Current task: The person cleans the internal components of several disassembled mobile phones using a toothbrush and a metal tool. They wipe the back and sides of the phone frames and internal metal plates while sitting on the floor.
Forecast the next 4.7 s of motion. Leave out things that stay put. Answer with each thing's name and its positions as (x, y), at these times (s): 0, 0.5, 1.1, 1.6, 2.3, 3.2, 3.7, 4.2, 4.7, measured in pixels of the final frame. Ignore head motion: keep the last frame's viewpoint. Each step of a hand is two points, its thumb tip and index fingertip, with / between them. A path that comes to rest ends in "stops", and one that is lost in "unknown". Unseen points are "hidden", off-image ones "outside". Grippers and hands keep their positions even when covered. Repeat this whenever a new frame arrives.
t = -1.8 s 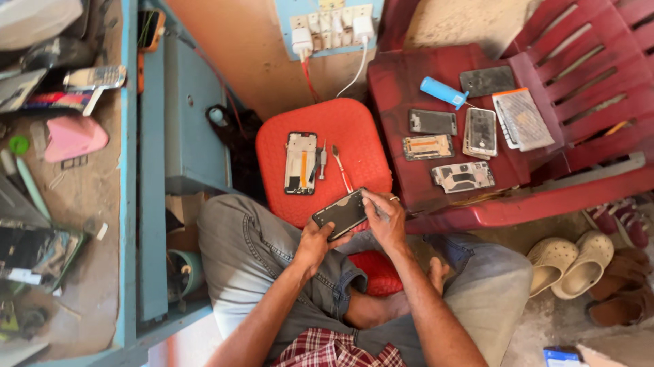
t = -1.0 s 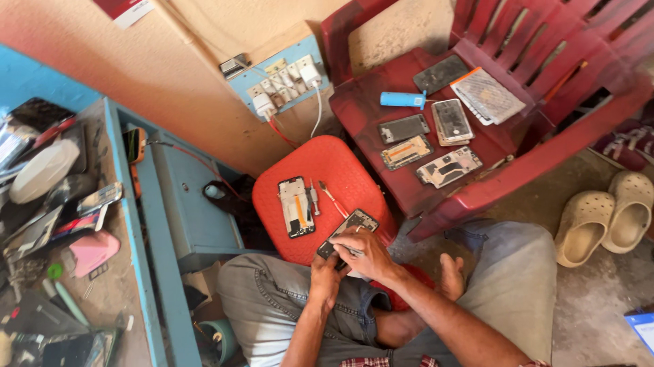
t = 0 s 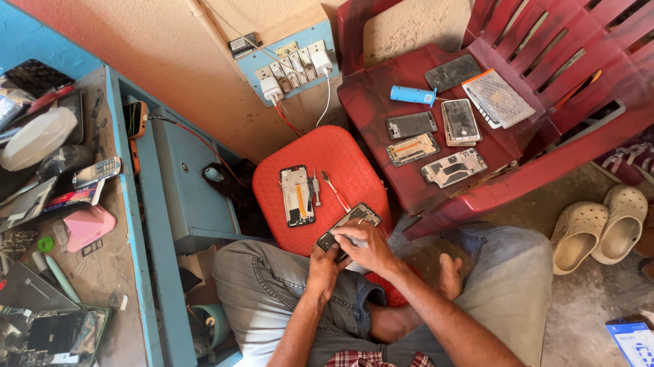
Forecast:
thin metal tool: (353, 240) (358, 236) (369, 226) (354, 239) (367, 228) (369, 225) (375, 218) (338, 252) (364, 230)
right hand: (336, 238)/(331, 232) (344, 234)/(339, 228) (353, 222)/(349, 216) (339, 234)/(334, 229) (353, 223)/(348, 217) (356, 222)/(351, 217) (364, 213)/(361, 206) (325, 247)/(322, 241) (349, 227)/(344, 220)

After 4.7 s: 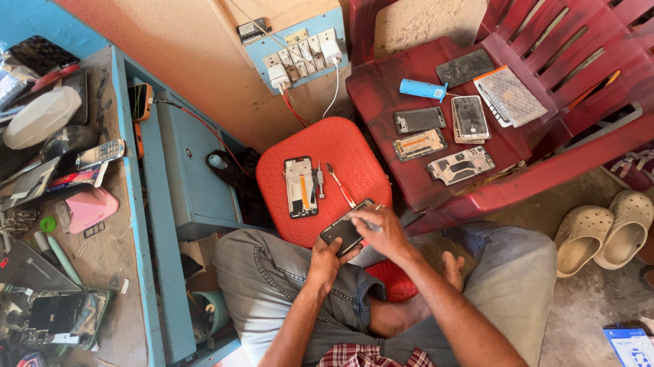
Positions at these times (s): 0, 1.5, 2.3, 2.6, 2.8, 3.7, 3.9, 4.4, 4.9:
thin metal tool: (369, 224) (353, 235) (384, 214) (371, 220) (357, 230) (353, 235) (353, 235) (357, 232) (360, 231)
right hand: (354, 221)/(349, 214) (338, 232)/(335, 225) (371, 207)/(369, 199) (358, 216)/(354, 210) (344, 227)/(339, 220) (337, 233)/(334, 225) (337, 233)/(333, 226) (340, 229)/(337, 223) (342, 229)/(338, 221)

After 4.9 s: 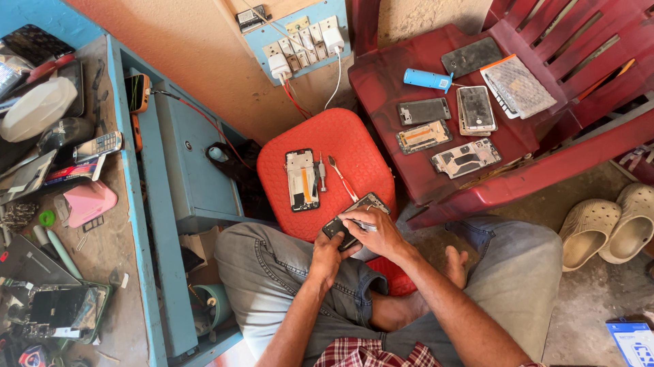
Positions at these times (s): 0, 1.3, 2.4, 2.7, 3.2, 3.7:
thin metal tool: (363, 225) (387, 208) (361, 226) (346, 237) (364, 223) (390, 207)
right hand: (345, 223)/(341, 215) (373, 201)/(370, 194) (346, 221)/(342, 214) (329, 236)/(325, 228) (348, 221)/(344, 214) (376, 201)/(373, 192)

